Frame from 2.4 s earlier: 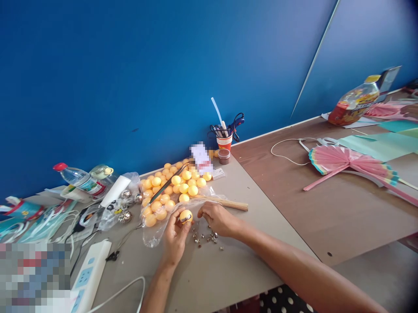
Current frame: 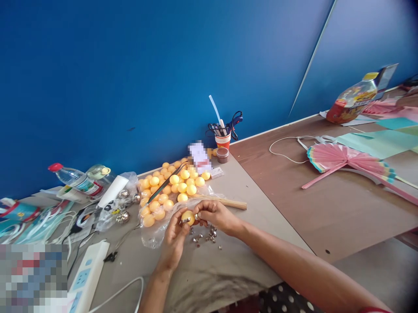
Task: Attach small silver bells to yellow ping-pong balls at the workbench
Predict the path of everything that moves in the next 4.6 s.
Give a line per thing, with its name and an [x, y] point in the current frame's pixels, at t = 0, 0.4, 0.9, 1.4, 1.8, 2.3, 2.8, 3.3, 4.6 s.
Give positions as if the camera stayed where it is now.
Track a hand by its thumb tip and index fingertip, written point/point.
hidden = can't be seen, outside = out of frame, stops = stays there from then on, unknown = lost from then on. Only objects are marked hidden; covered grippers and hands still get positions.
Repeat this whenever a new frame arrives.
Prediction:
right hand: [197, 216]/[196, 216] [197, 220]/[197, 220] [198, 221]/[197, 222] [200, 222]/[197, 223] [200, 221]/[199, 217] [206, 221]/[204, 221] [214, 220]/[212, 218] [218, 220]/[212, 221] [198, 218]/[199, 217]

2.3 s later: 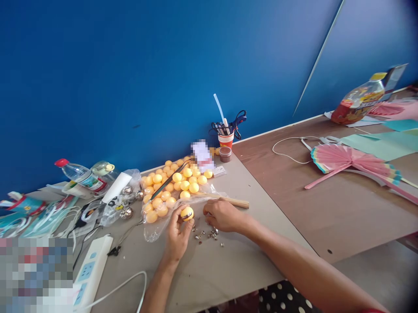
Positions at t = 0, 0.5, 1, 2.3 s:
right hand: [209, 218]/[206, 218] [216, 218]/[214, 215] [221, 217]/[215, 218] [201, 215]/[201, 214]

